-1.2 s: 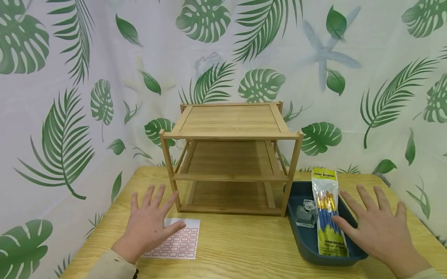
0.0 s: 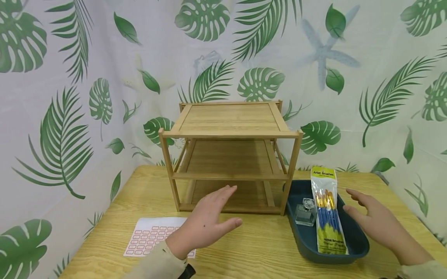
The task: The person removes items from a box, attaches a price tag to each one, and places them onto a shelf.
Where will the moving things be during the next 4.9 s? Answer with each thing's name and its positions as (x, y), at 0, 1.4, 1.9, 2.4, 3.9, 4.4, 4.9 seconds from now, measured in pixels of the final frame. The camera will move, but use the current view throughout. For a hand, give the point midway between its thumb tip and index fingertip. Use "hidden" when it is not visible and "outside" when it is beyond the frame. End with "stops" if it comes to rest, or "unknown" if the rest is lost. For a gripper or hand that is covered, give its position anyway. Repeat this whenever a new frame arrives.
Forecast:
pack of artist paintbrushes: (328, 210) (328, 210) (333, 210) (335, 210) (342, 207) (293, 215) (245, 229)
left hand: (246, 196) (331, 197) (338, 204) (340, 208) (328, 202) (279, 203) (244, 217)

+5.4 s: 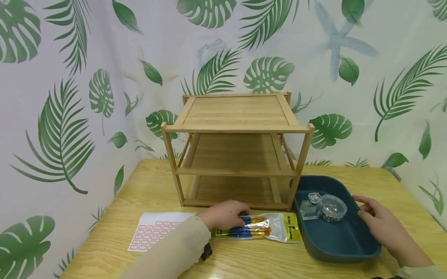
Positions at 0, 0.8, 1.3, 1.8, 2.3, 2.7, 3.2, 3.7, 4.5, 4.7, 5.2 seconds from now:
sheet of red-bordered price labels: (164, 231) (164, 231) (164, 231) (164, 231) (164, 231) (164, 231) (164, 231) (169, 232) (166, 235) (167, 233) (181, 223)
small red-bordered price sticker: (159, 223) (159, 223) (159, 223) (159, 223) (159, 223) (159, 223) (159, 223) (158, 223) (156, 225) (155, 222) (167, 215)
left hand: (254, 214) (254, 211) (248, 205) (234, 202) (205, 201) (184, 206) (165, 209) (163, 218) (162, 217) (162, 214) (172, 205)
right hand: (351, 196) (351, 196) (351, 194) (328, 193) (268, 206) (234, 212) (210, 216) (204, 219) (204, 222) (205, 220) (220, 214)

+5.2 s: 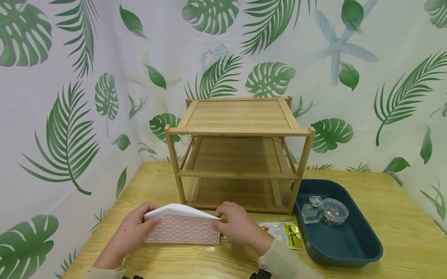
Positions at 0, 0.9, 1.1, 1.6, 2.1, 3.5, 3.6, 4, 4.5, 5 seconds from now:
sheet of red-bordered price labels: (182, 225) (238, 220) (251, 222) (254, 228) (250, 228) (247, 234) (247, 234) (250, 237) stops
small red-bordered price sticker: (169, 217) (226, 205) (240, 207) (250, 212) (251, 217) (253, 222) (253, 223) (254, 223) (253, 224) (258, 220)
left hand: (174, 207) (228, 190) (241, 190) (250, 194) (256, 201) (256, 207) (256, 207) (255, 205) (255, 205) (251, 202)
right hand: (221, 216) (271, 203) (275, 195) (258, 208) (257, 211) (259, 217) (259, 218) (258, 218) (258, 219) (266, 214)

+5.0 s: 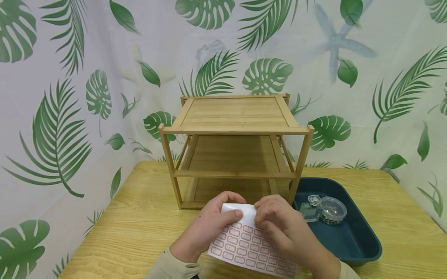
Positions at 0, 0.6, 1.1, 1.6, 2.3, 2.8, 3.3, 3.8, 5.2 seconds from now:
sheet of red-bordered price labels: (250, 241) (237, 232) (202, 236) (169, 238) (156, 238) stops
small red-bordered price sticker: (256, 221) (264, 217) (273, 218) (279, 221) (278, 222) (272, 224) (267, 224) (254, 227) (246, 234)
left hand: (249, 202) (234, 204) (199, 205) (167, 207) (159, 205) (176, 202) (199, 205) (226, 212) (246, 236)
right hand: (264, 214) (268, 211) (277, 213) (282, 214) (282, 214) (276, 215) (271, 215) (259, 219) (251, 224)

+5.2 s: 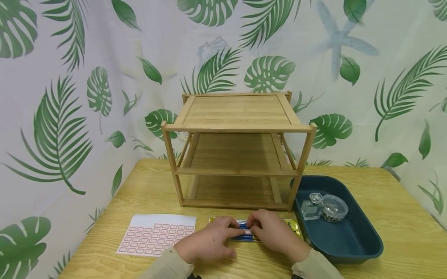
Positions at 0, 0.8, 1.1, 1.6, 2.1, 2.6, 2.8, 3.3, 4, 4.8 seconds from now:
left hand: (247, 234) (245, 236) (246, 236) (246, 237) (244, 236) (243, 226) (239, 218) (216, 187) (183, 152) (184, 152)

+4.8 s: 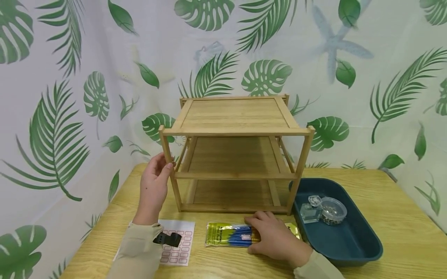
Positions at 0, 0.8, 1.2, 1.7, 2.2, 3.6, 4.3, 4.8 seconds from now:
pack of artist paintbrushes: (252, 236) (254, 238) (258, 224) (260, 187) (256, 129) (234, 118) stops
small red-bordered price sticker: (246, 237) (246, 242) (249, 228) (250, 191) (246, 133) (227, 120) stops
right hand: (249, 228) (249, 233) (252, 219) (254, 185) (250, 131) (231, 116) (243, 114) (265, 124)

